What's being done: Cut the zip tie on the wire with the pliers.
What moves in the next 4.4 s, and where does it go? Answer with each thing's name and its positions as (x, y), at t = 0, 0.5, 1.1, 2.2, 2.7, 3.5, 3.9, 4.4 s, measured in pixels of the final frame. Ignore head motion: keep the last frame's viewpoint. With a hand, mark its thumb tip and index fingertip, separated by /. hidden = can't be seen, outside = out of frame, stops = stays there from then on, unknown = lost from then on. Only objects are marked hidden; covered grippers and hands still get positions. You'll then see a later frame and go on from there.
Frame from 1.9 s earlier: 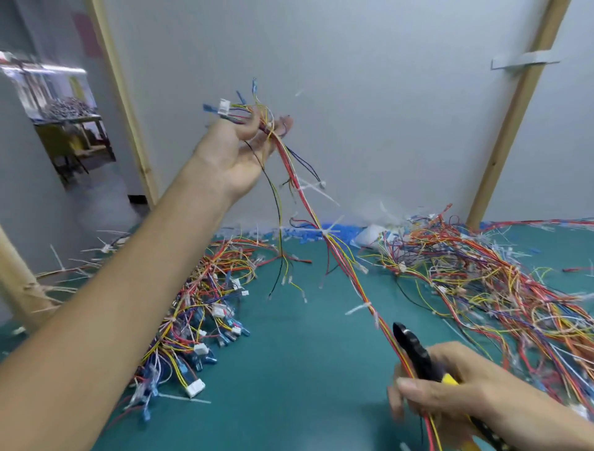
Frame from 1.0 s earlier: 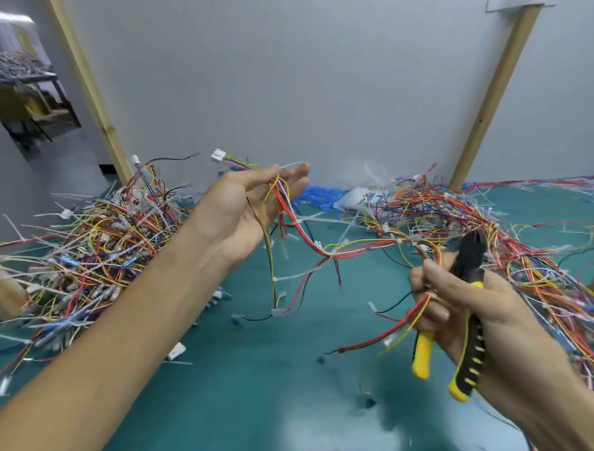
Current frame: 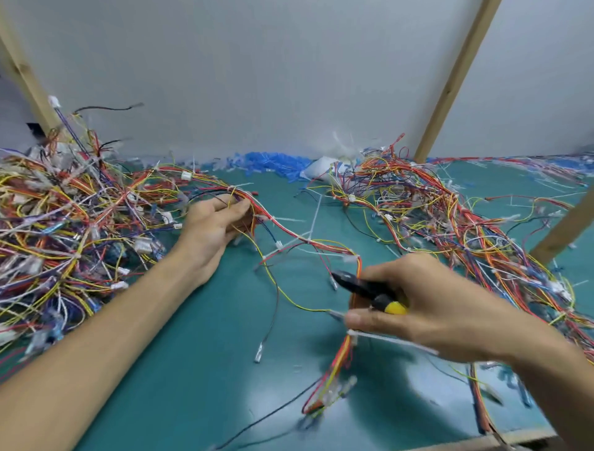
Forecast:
multicolored zip-tied wire harness: (307, 240) (300, 276) (327, 289) (359, 267) (364, 260) (311, 213) (315, 211) (344, 264)
yellow and black cutting pliers: (385, 299) (358, 275) (352, 242) (381, 224) (387, 223) (385, 223) (390, 217) (393, 222)
left hand: (248, 206)/(255, 204) (260, 211)/(266, 204) (296, 221)/(293, 189) (332, 281)/(342, 302) (339, 304)/(378, 302) (253, 219)/(258, 207) (263, 262)/(277, 198) (267, 284)/(306, 273)
right hand: (342, 318)/(370, 317) (326, 302)/(340, 302) (317, 231)/(312, 225) (356, 204)/(363, 209) (364, 198)/(376, 204) (357, 201)/(367, 204) (363, 198)/(374, 196) (362, 200)/(371, 193)

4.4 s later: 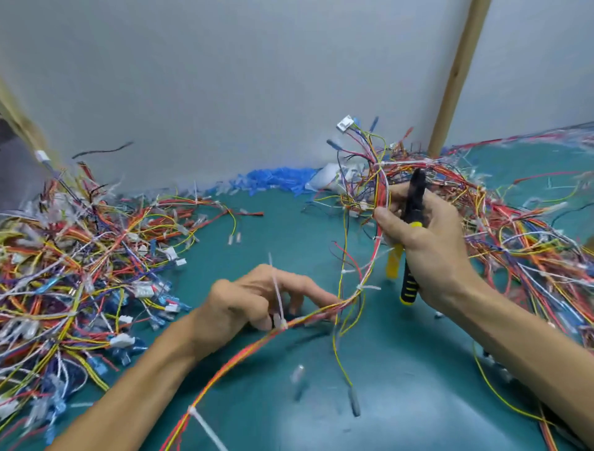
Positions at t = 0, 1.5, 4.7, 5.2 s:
multicolored zip-tied wire harness: (360, 287) (301, 325) hidden hidden
yellow and black cutting pliers: (411, 232) (367, 236) (341, 289) (342, 289)
left hand: (277, 319)/(319, 300) (246, 250)/(240, 243) unknown
right hand: (372, 211)/(381, 202) (345, 217)/(348, 249) (328, 296)/(337, 304) (336, 297)/(354, 301)

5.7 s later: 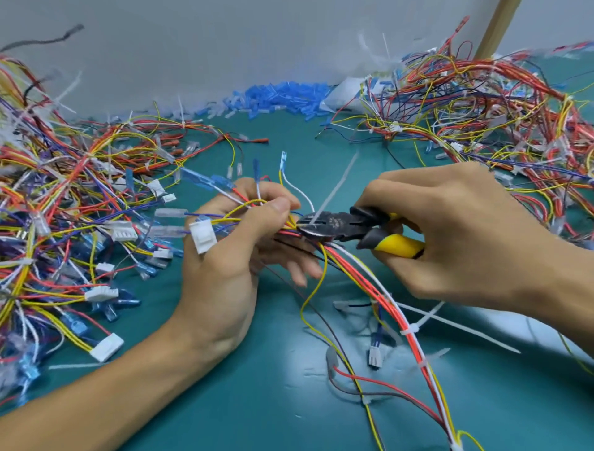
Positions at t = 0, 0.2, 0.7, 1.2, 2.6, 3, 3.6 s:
multicolored zip-tied wire harness: (410, 330) (408, 331) (408, 328) (389, 323) (388, 318) (390, 321) (395, 328)
yellow and black cutting pliers: (373, 232) (375, 231) (373, 223) (373, 217) (380, 229) (378, 234) (379, 239)
left hand: (285, 206)/(301, 208) (293, 216)/(320, 217) (296, 206)/(341, 236) (294, 205)/(290, 249) (276, 197)/(288, 250) (270, 209)/(292, 246) (271, 215)/(288, 254)
right hand: (378, 234)/(371, 227) (371, 230)/(368, 227) (374, 225)/(371, 223) (383, 212)/(375, 203) (351, 253)/(399, 273) (346, 247)/(388, 280) (342, 247)/(385, 276)

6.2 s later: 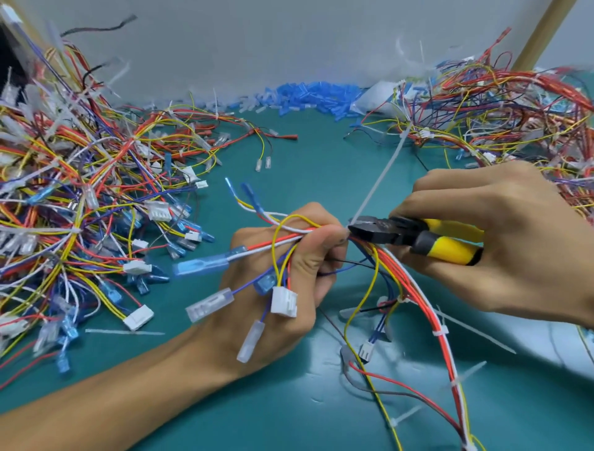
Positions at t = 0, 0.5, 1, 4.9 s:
yellow and black cutting pliers: hidden (417, 241) (413, 221) (403, 257)

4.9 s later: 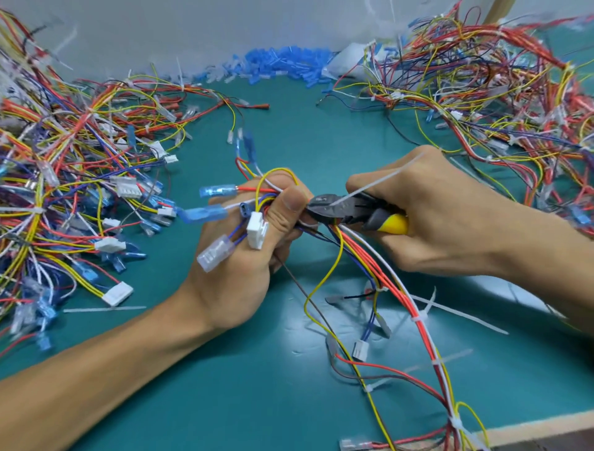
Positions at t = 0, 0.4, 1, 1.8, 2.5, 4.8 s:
multicolored zip-tied wire harness: hidden hidden (388, 334) (364, 334) (359, 316) hidden
yellow and black cutting pliers: (371, 214) (379, 210) (383, 222) (369, 227) (365, 219) (358, 200)
right hand: (366, 226)/(393, 221) (363, 219)/(385, 213) (390, 227)/(379, 213) (389, 233)/(385, 224) (396, 227)/(379, 213) (389, 225)/(388, 209)

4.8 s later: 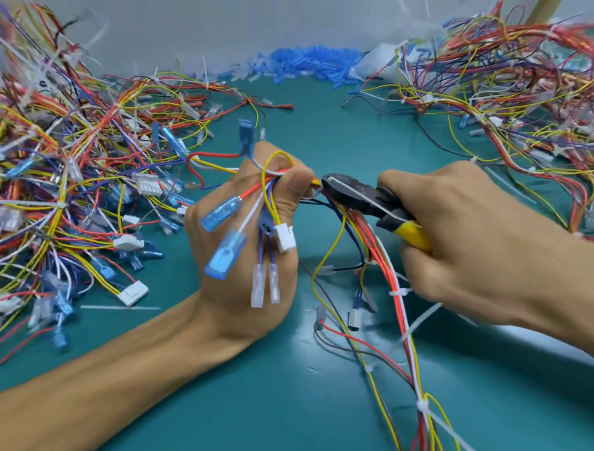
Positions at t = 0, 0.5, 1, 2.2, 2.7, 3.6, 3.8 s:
multicolored zip-tied wire harness: hidden hidden (381, 268) (443, 197) (441, 214) (398, 277) (386, 285)
yellow and black cutting pliers: (388, 210) (387, 217) (420, 164) (480, 131) (484, 124) (439, 175) (423, 188)
right hand: (421, 240)/(421, 222) (414, 237)/(415, 230) (417, 191)/(420, 178) (413, 133)/(411, 141) (413, 133)/(420, 145) (370, 186)/(381, 196) (361, 202)/(373, 210)

